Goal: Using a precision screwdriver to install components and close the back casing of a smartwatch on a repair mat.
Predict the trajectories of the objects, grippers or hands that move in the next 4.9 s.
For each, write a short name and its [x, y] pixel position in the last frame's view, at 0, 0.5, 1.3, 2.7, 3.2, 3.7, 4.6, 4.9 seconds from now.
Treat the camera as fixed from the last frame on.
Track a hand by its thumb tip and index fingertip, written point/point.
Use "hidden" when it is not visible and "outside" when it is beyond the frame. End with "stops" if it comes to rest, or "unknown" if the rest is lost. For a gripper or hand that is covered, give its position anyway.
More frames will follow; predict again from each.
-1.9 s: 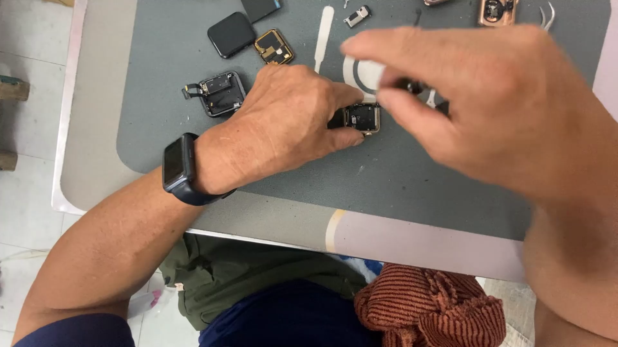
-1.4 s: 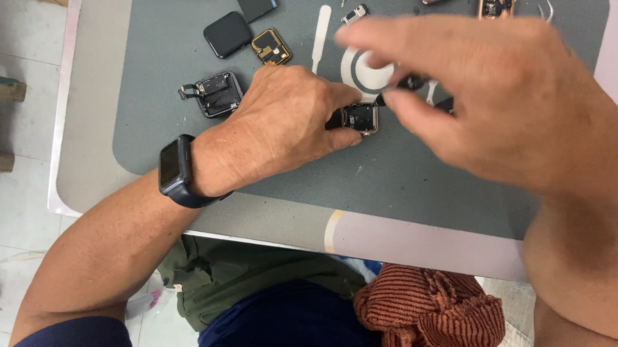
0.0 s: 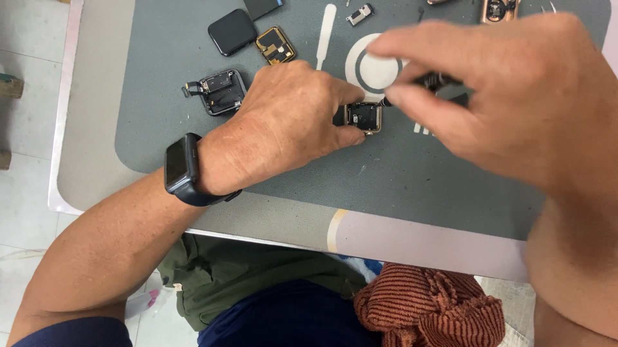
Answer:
black precision screwdriver: [425, 84] [422, 85] [423, 86] [430, 79] [418, 91] [429, 81] [439, 85] [430, 85]
left hand: [359, 135]/[351, 110] [359, 135]/[350, 110] [362, 136]/[359, 102] [360, 133]/[358, 101] [362, 133]/[356, 106] [362, 134]/[349, 109] [361, 135]/[360, 94] [362, 136]/[358, 98]
right hand: [403, 73]/[379, 50] [418, 85]/[370, 53] [405, 76]/[378, 53] [399, 65]/[392, 46] [418, 90]/[372, 59] [402, 61]/[385, 51] [413, 80]/[429, 93] [410, 72]/[390, 58]

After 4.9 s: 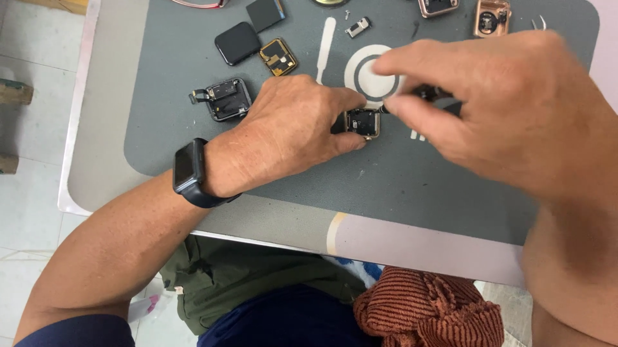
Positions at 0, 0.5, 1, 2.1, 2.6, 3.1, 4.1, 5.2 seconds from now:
black precision screwdriver: [422, 93] [416, 99] [426, 90] hidden [404, 99] [415, 86] [411, 90] [422, 94]
open gold smartwatch case: [363, 123] [363, 124] [363, 124] [347, 132] [360, 124] stops
left hand: [360, 142]/[356, 105] [360, 141]/[356, 106] [363, 140]/[355, 108] [354, 147]/[338, 130] [355, 141]/[358, 104] [359, 141]/[355, 103] [358, 142]/[354, 103] [358, 140]/[344, 120]
right hand: [403, 81]/[384, 68] [422, 97]/[377, 74] [402, 82]/[388, 70] [402, 77]/[340, 57] [394, 91]/[402, 106] [411, 82]/[364, 38] [407, 84]/[355, 48] [406, 85]/[379, 68]

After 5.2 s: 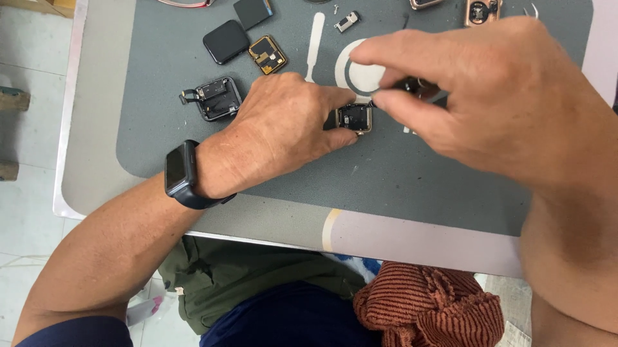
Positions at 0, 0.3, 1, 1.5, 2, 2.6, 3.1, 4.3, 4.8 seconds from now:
black precision screwdriver: [410, 86] [409, 86] [412, 78] [399, 91] [410, 78] [419, 72] [417, 72] [399, 89] [425, 74]
left hand: [351, 135]/[336, 116] [350, 136]/[336, 115] [350, 134]/[341, 109] [347, 131]/[344, 100] [349, 131]/[345, 93] [355, 130]/[350, 89] [351, 127]/[349, 95] [350, 127]/[351, 92] [350, 129]/[353, 89]
right hand: [393, 78]/[366, 62] [392, 80]/[364, 61] [393, 65]/[371, 53] [389, 88]/[354, 65] [404, 71]/[365, 47] [396, 66]/[377, 42] [397, 69]/[369, 40] [403, 84]/[354, 64] [390, 65]/[415, 83]

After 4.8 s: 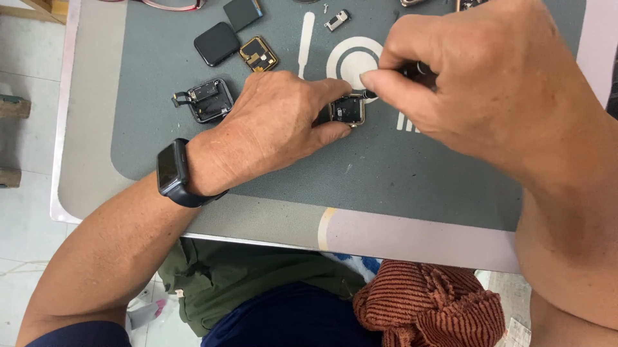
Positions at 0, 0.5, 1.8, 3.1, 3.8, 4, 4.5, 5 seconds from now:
black precision screwdriver: [412, 71] [382, 87] [381, 86] [386, 84] [384, 82] [384, 79] [397, 75] [386, 82]
left hand: [343, 129]/[344, 88] [343, 129]/[342, 88] [340, 127]/[335, 101] [340, 129]/[338, 88] [340, 129]/[335, 93] [340, 130]/[339, 86] stops
right hand: [378, 63]/[404, 80] [388, 82]/[327, 49] [389, 83]/[325, 49] [391, 80]/[330, 47] [372, 68]/[326, 51] [385, 76]/[322, 34] [378, 59]/[352, 56] [389, 80]/[329, 45]

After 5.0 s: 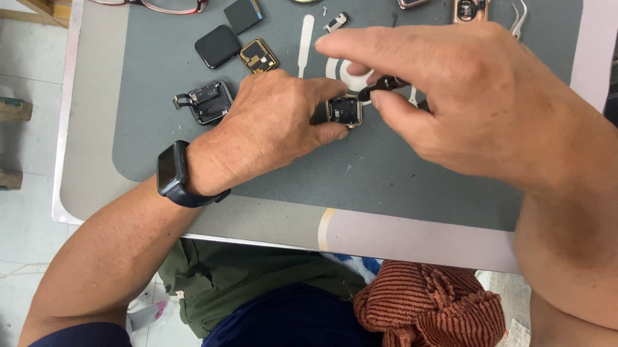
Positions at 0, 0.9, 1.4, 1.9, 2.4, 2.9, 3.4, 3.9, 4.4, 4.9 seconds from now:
black precision screwdriver: [385, 84] [390, 79] [397, 74] [380, 90] [402, 78] [378, 90] [386, 65] [383, 64] [382, 74] [392, 67]
left hand: [341, 130]/[341, 92] [341, 131]/[342, 87] [340, 132]/[339, 91] [339, 130]/[334, 107] [339, 131]/[339, 96] [339, 130]/[335, 102] [338, 131]/[336, 96] stops
right hand: [388, 82]/[329, 48] [389, 80]/[331, 30] [385, 61]/[349, 44] [390, 81]/[319, 53] [370, 73]/[395, 87] [381, 80]/[316, 50] [367, 52]/[355, 31] [375, 49]/[349, 29] [372, 69]/[333, 45] [379, 65]/[345, 31]

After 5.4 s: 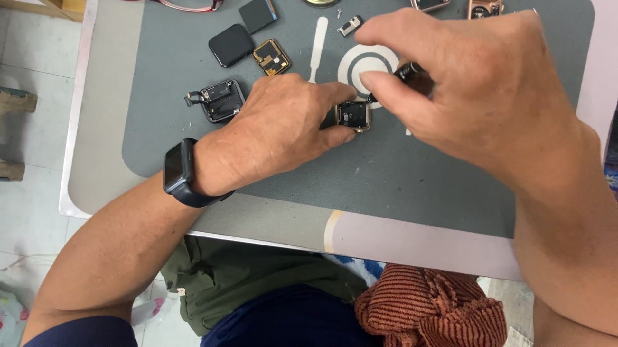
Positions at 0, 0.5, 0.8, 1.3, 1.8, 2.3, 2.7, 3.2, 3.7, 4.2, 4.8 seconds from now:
black precision screwdriver: [406, 73] [399, 79] [392, 88] [408, 68] [394, 89] [407, 75] [395, 85] [408, 76] [392, 89] [408, 73] [405, 79]
right hand: [374, 56]/[369, 40] [390, 68]/[356, 41] [392, 86]/[338, 49] [384, 51]/[370, 40] [397, 87]/[347, 56] [388, 67]/[370, 48] [397, 84]/[349, 50] [378, 61]/[368, 49] [395, 82]/[344, 52] [381, 55]/[370, 39] [386, 65]/[369, 55]

